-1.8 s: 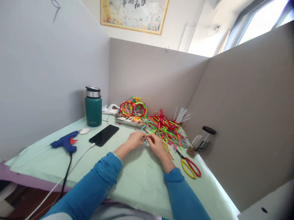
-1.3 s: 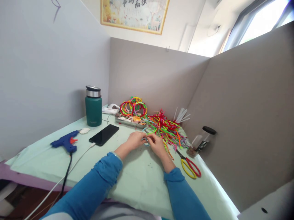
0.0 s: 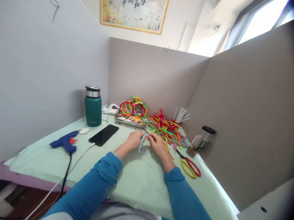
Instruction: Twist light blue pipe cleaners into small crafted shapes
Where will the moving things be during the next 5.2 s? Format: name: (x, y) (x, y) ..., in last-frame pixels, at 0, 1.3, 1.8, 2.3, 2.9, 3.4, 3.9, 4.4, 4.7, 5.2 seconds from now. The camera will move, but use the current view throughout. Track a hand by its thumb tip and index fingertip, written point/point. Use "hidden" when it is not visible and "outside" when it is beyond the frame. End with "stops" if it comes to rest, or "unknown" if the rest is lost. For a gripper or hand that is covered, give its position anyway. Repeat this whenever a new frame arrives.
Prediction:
light blue pipe cleaner: (143, 139) (143, 130) (140, 129) (147, 135) (148, 135) (148, 135) (148, 135) (146, 137) (147, 143) (145, 147)
right hand: (149, 136)/(146, 136) (147, 137)/(146, 137) (148, 137)/(147, 135) (148, 137)/(148, 131) (148, 137)/(148, 139) (148, 136)/(148, 141) (147, 137)/(146, 142) (145, 139)/(145, 145) (150, 136)/(145, 140) (151, 135)/(147, 137)

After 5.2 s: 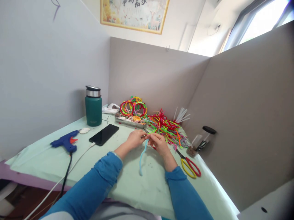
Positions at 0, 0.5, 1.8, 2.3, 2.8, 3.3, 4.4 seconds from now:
light blue pipe cleaner: (145, 147) (144, 149) (142, 144) (141, 128) (144, 127) (146, 127) (134, 126)

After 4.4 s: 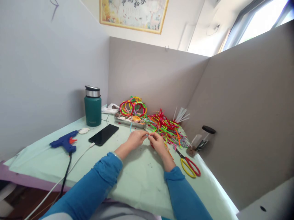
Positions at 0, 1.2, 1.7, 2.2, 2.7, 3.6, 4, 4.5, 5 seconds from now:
light blue pipe cleaner: (133, 126) (147, 145) (144, 142) (148, 144) (139, 138) (139, 130) (139, 127) (142, 131) (144, 130)
left hand: (147, 136)/(149, 135) (146, 138)/(146, 137) (147, 136)/(148, 136) (147, 136)/(147, 137) (148, 136)/(146, 137) (147, 134)/(144, 138) (146, 133)/(144, 137) (147, 135)/(145, 136) (146, 136)/(149, 134)

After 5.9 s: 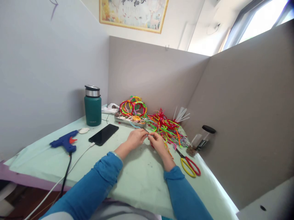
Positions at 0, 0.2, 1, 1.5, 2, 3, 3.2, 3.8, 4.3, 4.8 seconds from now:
light blue pipe cleaner: (142, 129) (145, 132) (130, 130) (130, 130) (148, 135) (131, 130) stops
left hand: (147, 136)/(149, 135) (147, 136)/(148, 135) (146, 137)/(146, 137) stops

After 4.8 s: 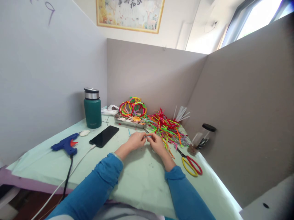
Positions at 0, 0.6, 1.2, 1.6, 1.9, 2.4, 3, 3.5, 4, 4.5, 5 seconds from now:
light blue pipe cleaner: (130, 133) (131, 131) (130, 133) (146, 136) stops

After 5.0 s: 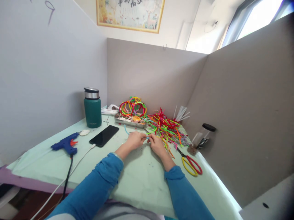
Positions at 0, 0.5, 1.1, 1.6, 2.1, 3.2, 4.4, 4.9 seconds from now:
right hand: (150, 138)/(147, 139) (150, 137)/(149, 141) (152, 137)/(152, 140) (155, 136)/(154, 139) (155, 135)/(154, 139) (148, 137)/(147, 142) (151, 136)/(151, 140) (149, 135)/(151, 134)

